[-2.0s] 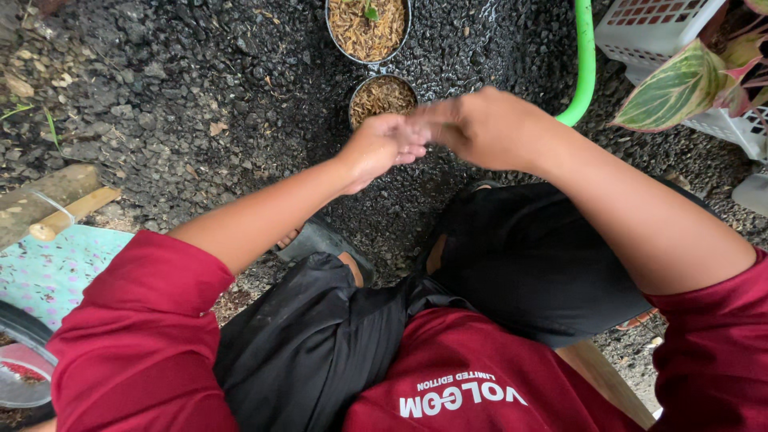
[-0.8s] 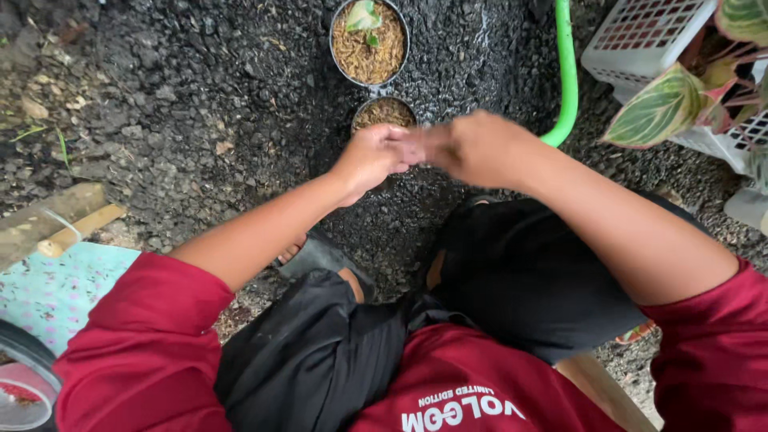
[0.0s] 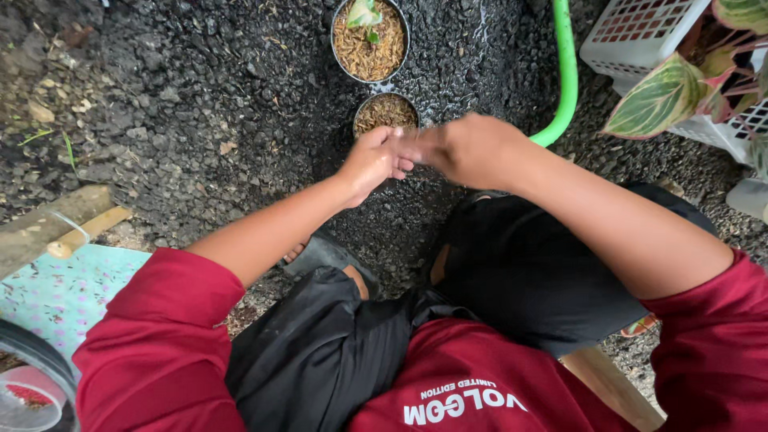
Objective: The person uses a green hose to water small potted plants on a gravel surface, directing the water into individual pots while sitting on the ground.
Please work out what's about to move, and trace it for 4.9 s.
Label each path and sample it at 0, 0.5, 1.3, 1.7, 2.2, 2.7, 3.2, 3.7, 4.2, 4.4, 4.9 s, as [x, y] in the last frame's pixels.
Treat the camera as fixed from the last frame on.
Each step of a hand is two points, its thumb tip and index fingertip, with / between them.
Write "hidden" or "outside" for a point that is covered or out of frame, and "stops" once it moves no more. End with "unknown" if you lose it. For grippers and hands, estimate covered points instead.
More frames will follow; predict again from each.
green garden hose: [569, 94] [583, 93] [566, 93] [573, 79] [584, 71] [607, 54] [605, 49] [594, 56] [578, 50] [584, 52] [559, 32]
left hand: [400, 133]/[410, 141] [392, 131]/[403, 147] [399, 132]/[407, 151] [360, 54]/[394, 71] [309, 18]/[348, 39] [386, 80]/[391, 66] [377, 76]/[377, 57] [405, 76]/[404, 46] [399, 76]/[401, 52] [399, 75]/[399, 47] [402, 70]/[397, 46]
right hand: [417, 162]/[409, 163] [424, 161]/[423, 164] [414, 167]/[408, 166] [416, 100]/[401, 78] [423, 76]/[407, 56] [431, 80]/[412, 63] [430, 88]/[427, 83] [463, 101]/[439, 94] [448, 85]/[434, 67] [452, 94]/[435, 79] [458, 99]/[445, 93]

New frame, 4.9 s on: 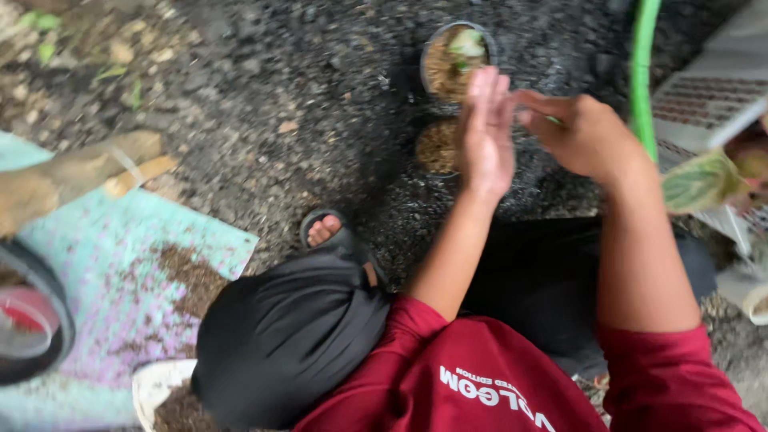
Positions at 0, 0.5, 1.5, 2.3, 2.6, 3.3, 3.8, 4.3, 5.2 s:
green garden hose: [641, 102] [625, 95] [621, 110] [638, 114] [635, 113] [626, 115] [636, 124] [630, 118] [638, 120]
left hand: [483, 95]/[479, 70] [491, 93]/[483, 64] [455, 105]/[447, 74] [432, 100]/[446, 64] [431, 102]/[439, 71] [423, 101]/[430, 68] [423, 103]/[431, 72] [427, 104]/[441, 72] [434, 101]/[452, 71]
right hand: [530, 135]/[517, 125] [519, 127]/[508, 105] [504, 130]/[500, 128] [506, 171]/[483, 149] [507, 154]/[488, 133] [495, 167]/[472, 145] [506, 134]/[499, 117] [524, 102]/[529, 69] [536, 98]/[541, 69]

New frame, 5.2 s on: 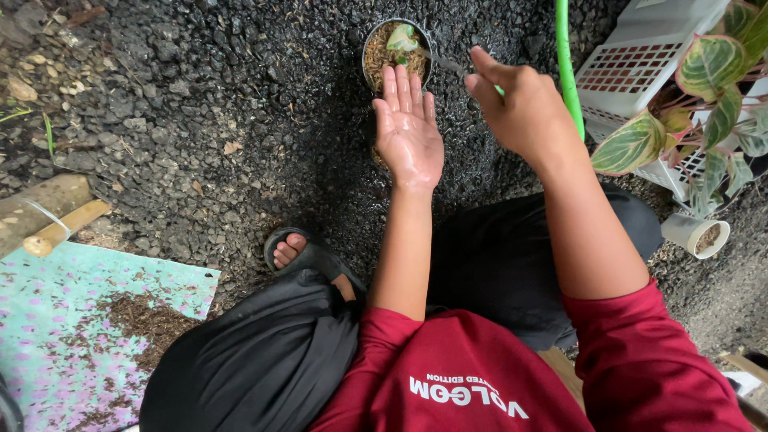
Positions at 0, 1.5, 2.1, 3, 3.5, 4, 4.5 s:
green garden hose: [569, 90] [565, 91] [581, 99] [570, 87] [564, 95] [542, 61] [514, 134]
left hand: [375, 100]/[388, 68] [373, 99]/[386, 67] [375, 100]/[389, 68] [374, 93]/[393, 59] [378, 92]/[401, 75] [474, 125]/[491, 102] [519, 145]/[533, 147]
right hand: [472, 83]/[472, 55] [462, 90]/[462, 64] [448, 143]/[437, 122] [443, 139]/[423, 116] [437, 150]/[419, 142] [468, 81]/[449, 76] [455, 52]/[440, 53]

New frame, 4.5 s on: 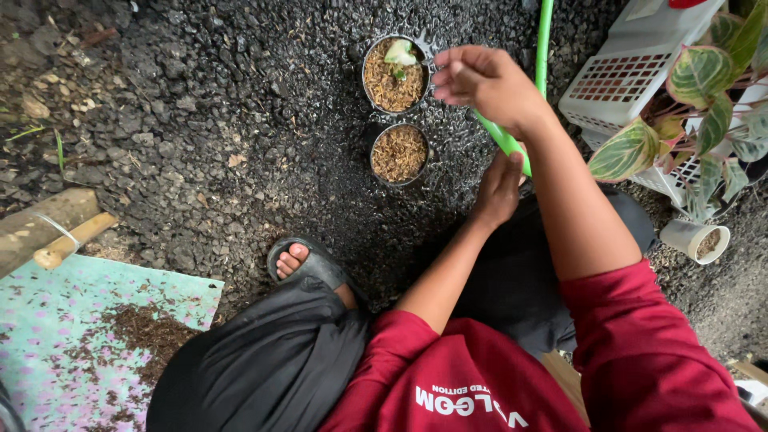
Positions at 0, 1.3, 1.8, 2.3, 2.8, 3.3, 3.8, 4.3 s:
left hand: [515, 155]/[529, 156] [505, 144]/[516, 131] [505, 143]/[514, 123] [507, 142]/[513, 121] [504, 142]/[512, 120] [506, 137]/[515, 116] [505, 139]/[517, 124] [502, 139]/[513, 123]
right hand: [449, 67]/[435, 68] [436, 100]/[414, 81] [471, 112]/[418, 70] [465, 109]/[416, 72] [469, 107]/[421, 75] [468, 105]/[420, 74] [465, 109]/[417, 82] [461, 107]/[412, 78]

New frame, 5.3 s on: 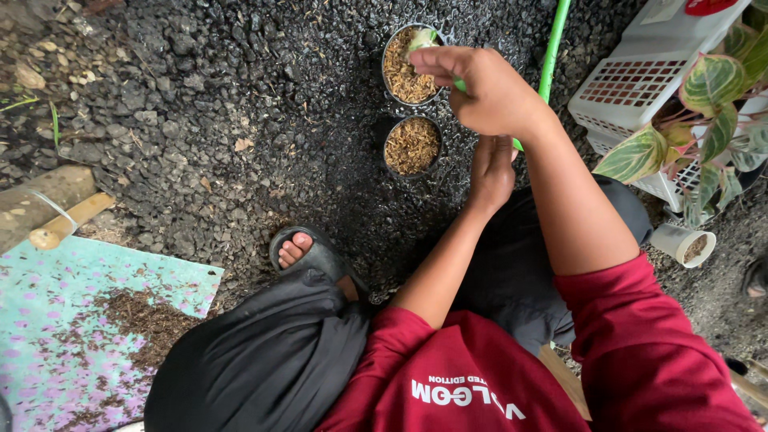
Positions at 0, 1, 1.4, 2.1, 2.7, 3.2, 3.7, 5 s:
green garden hose: [517, 144] [526, 146] [531, 145] [530, 136] [529, 136] [572, 110] [499, 62] [463, 68]
left hand: [504, 131]/[512, 112] [514, 134]/[527, 121] [516, 130]/[534, 134] [518, 120]/[527, 99] [490, 113]/[519, 113] [441, 94]/[449, 88] [324, 117]/[317, 136] [369, 179]/[379, 150]
right hand: [461, 94]/[410, 58] [477, 107]/[418, 90] [482, 95]/[432, 61] [455, 83]/[438, 36] [534, 132]/[540, 127] [573, 123]/[572, 99] [529, 68]/[538, 51] [487, 70]/[499, 56]

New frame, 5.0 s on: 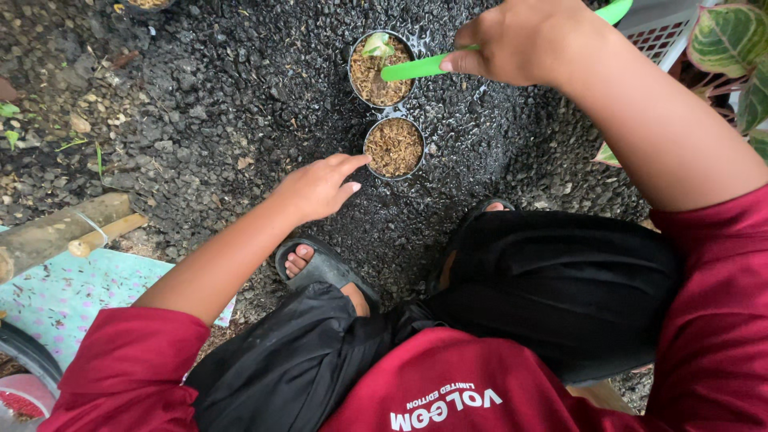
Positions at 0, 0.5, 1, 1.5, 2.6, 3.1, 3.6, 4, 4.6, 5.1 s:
green garden hose: [430, 66] [432, 64] [429, 118] [438, 127] [439, 130] [431, 127] [431, 133] [439, 127] [486, 79] [514, 92]
small black pot of rice husks: [394, 146] [394, 146] [394, 146] [394, 146] [394, 146] [394, 146] [399, 148] [399, 148] [261, 51] outside
left hand: [357, 185]/[368, 157] [355, 188]/[369, 160] [357, 188]/[369, 157] [354, 200]/[369, 163] [359, 200]/[368, 167] [368, 175]/[364, 160] [375, 151]/[368, 146] [367, 149]/[367, 159] [220, 71]/[219, 74] outside
right hand: [449, 64]/[467, 50] [453, 60]/[472, 52] [446, 119]/[467, 107] [454, 126]/[470, 110] [456, 122]/[477, 109] [449, 121]/[474, 111] [452, 126]/[466, 120] [464, 125]/[476, 117] [518, 95]/[533, 101] [538, 105]/[560, 120]

